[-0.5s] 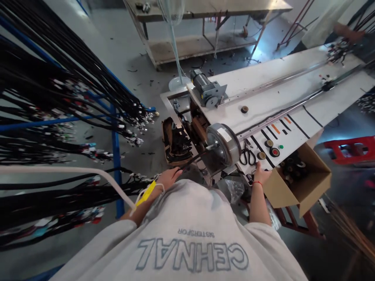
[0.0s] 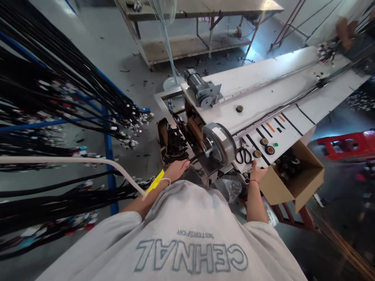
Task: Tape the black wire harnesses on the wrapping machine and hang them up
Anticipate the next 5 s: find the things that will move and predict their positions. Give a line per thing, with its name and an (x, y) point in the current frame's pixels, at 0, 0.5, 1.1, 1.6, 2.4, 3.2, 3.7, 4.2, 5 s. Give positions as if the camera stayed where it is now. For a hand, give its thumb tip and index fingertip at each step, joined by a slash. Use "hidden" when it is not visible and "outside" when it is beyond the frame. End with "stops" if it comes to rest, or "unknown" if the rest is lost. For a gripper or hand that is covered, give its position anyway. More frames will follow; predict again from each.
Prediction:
black wire harness: (195, 158) (195, 160) (195, 159) (204, 154) (194, 157) (201, 154) (201, 156) (201, 159) hidden
left hand: (191, 162)/(187, 169) (192, 161)/(187, 171) (193, 161)/(188, 170) (203, 154)/(200, 162) (186, 164)/(188, 167) (197, 155)/(195, 164) (200, 159)/(198, 166) (205, 153)/(203, 160) unknown

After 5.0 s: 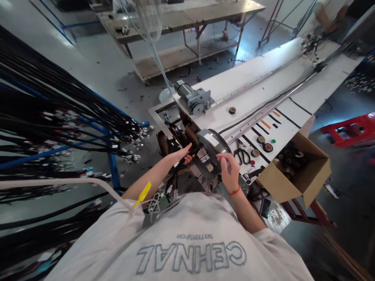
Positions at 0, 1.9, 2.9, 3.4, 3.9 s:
black wire harness: hidden (196, 165) (241, 128) stops
small black tape roll: (261, 140) (261, 140) (263, 145) (224, 163) (220, 165)
right hand: (221, 157)/(216, 156) (229, 176)/(208, 178) (256, 140)/(257, 140) (220, 172)/(219, 172) (214, 177)/(213, 175)

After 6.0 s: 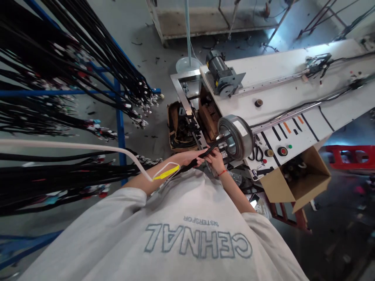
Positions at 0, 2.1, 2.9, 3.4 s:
black wire harness: (202, 156) (201, 150) (203, 144) (204, 139)
left hand: (209, 147)/(202, 158) (196, 157)/(197, 159) (198, 144)/(199, 151) (198, 143)/(198, 148)
right hand: (205, 152)/(203, 147) (193, 148)/(197, 143) (205, 157)/(209, 155) (206, 150)/(208, 152)

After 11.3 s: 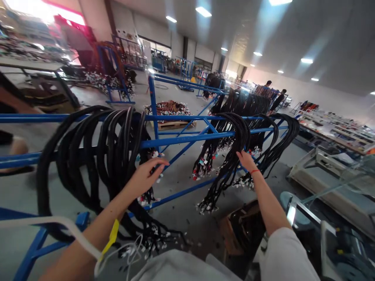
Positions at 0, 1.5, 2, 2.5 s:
black wire harness with colored connectors: hidden (214, 176) (228, 174) (259, 160)
left hand: (166, 166)/(169, 167) (203, 104)/(216, 113) (233, 160)/(229, 168) (275, 175)/(269, 180)
right hand: (238, 148)/(240, 154) (216, 252)/(218, 250) (232, 232)/(230, 233) (260, 224)/(248, 219)

